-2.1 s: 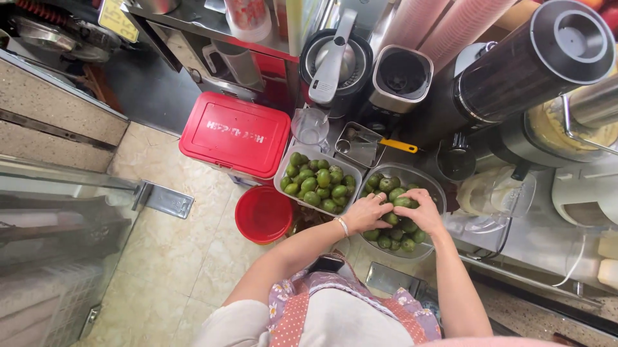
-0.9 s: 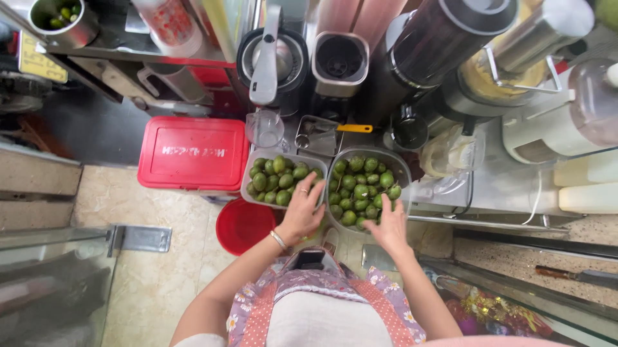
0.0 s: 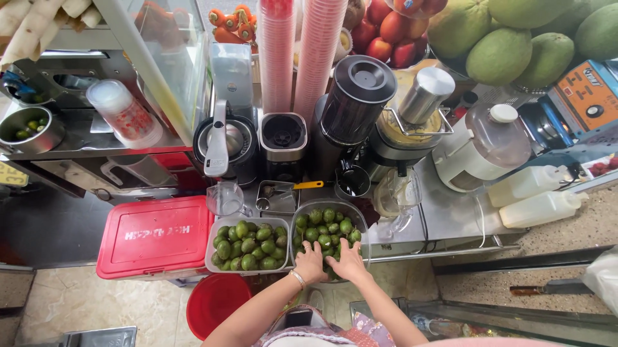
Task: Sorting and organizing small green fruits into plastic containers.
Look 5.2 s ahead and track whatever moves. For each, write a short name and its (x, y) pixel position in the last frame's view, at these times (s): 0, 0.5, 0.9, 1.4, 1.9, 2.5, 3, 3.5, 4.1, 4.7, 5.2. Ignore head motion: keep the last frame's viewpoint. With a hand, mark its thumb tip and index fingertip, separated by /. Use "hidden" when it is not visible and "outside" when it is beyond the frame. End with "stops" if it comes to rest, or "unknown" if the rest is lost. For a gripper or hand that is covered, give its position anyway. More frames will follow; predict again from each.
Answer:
handful of small green fruits: hidden hidden hidden hidden (331, 250) (328, 254) (329, 246) (287, 225) (279, 224) hidden hidden
left hand: (328, 282)/(313, 241) (325, 275)/(315, 238) (322, 271)/(321, 233) (321, 276)/(322, 233) (325, 271)/(323, 232) (325, 271)/(324, 232) (328, 270)/(329, 226) (292, 246)/(279, 203) (265, 233)/(255, 206) (280, 236)/(271, 216) (321, 253)/(321, 237)
right hand: (327, 260)/(345, 235) (325, 265)/(341, 241) (325, 261)/(340, 242) (329, 256)/(355, 242) (337, 248)/(357, 243) (340, 245)/(351, 241) (341, 245)/(346, 240) (293, 221)/(297, 211) (298, 213)/(294, 205) (334, 234)/(335, 219) (360, 213)/(361, 210)

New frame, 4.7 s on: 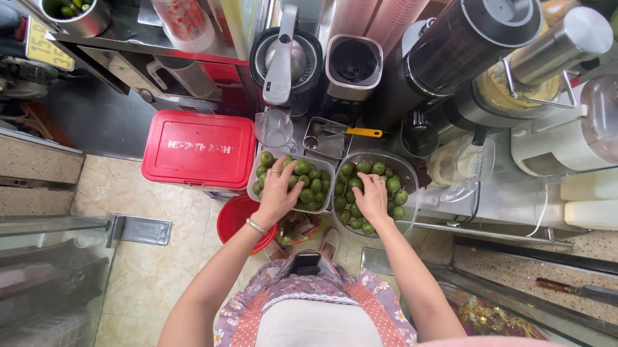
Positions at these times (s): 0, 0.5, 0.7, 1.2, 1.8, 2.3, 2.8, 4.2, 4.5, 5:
clear rounded plastic tub of green fruits: (375, 194) (375, 194) (375, 194) (375, 194) (375, 194) (375, 194) (375, 194) (339, 206) stops
small green fruit: hidden hidden hidden hidden hidden (343, 201) (290, 193) hidden hidden hidden
left hand: (300, 183)/(293, 160) (341, 208)/(344, 192) (358, 216)/(364, 198) (365, 210)/(368, 199) (285, 188)/(279, 172) (292, 209)/(291, 191) (303, 244)/(303, 236) (309, 228)/(293, 209) (308, 211)/(288, 211) (302, 212)/(293, 207)
right hand: (356, 189)/(360, 173) (389, 172)/(390, 169) (391, 195)/(390, 178) (383, 202)/(389, 190) (323, 191)/(331, 173) (330, 223)/(334, 212) (289, 201)/(296, 187) outside (426, 212)/(436, 189) (346, 235)/(354, 217)

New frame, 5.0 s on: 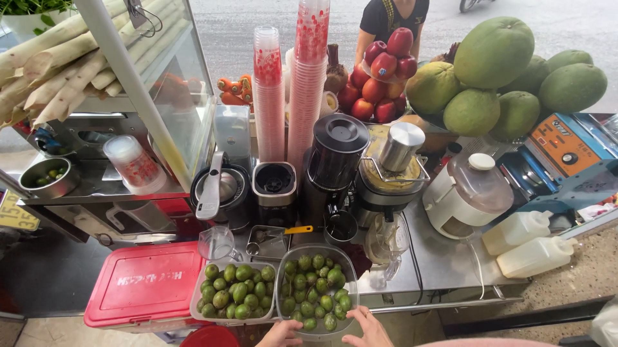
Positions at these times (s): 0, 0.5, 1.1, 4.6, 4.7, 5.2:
clear rounded plastic tub of green fruits: (317, 290) (318, 291) (317, 292) (365, 284) (367, 254) (322, 14)
left hand: (300, 323)/(292, 323) (297, 327)/(287, 321) (295, 325)/(289, 319) (318, 309)/(300, 292) (320, 280)/(300, 261) outside/(223, 15)
right hand: (345, 338)/(349, 315) (333, 343)/(344, 319) (331, 342)/(343, 318) unknown

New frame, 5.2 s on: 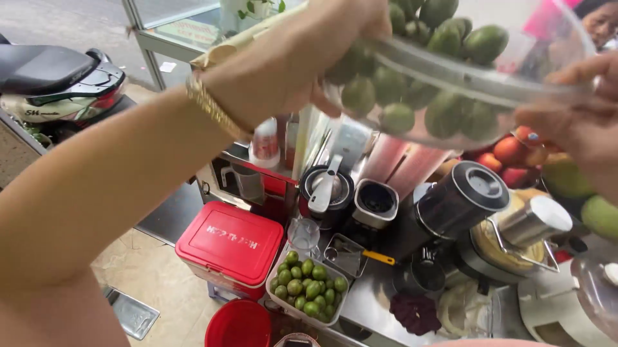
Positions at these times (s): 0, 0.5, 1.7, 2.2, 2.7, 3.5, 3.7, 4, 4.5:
clear rounded plastic tub of green fruits: (449, 63) outside hidden hidden hidden hidden hidden hidden hidden
dark maroon cloth: (415, 313) (415, 313) (415, 313) (415, 313) (416, 304) (392, 330) (403, 316) (415, 303) (447, 307)
left hand: (376, 27)/(374, 55) outside (273, 190)/(265, 147) (365, 281)/(371, 259) (371, 327)/(370, 313) (406, 318)/(391, 295) (405, 297)/(402, 293) (417, 280)/(419, 268) (411, 284)/(417, 279)
right hand: (530, 112)/(546, 86) outside (371, 127)/(379, 83) (512, 310)/(535, 309) (418, 304)/(446, 293) (410, 311)/(408, 313) (433, 296)/(431, 294) (449, 273)/(449, 269) (499, 308)/(503, 299)

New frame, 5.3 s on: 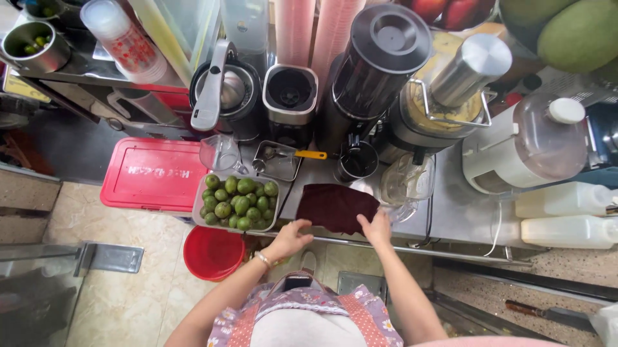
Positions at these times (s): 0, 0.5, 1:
dark maroon cloth: (335, 208) (301, 207) (285, 216)
left hand: (311, 237)/(308, 221) (251, 248)/(250, 246) (144, 221)/(154, 220)
right hand: (360, 215)/(378, 207) (272, 217)/(285, 200) (232, 233)/(248, 224)

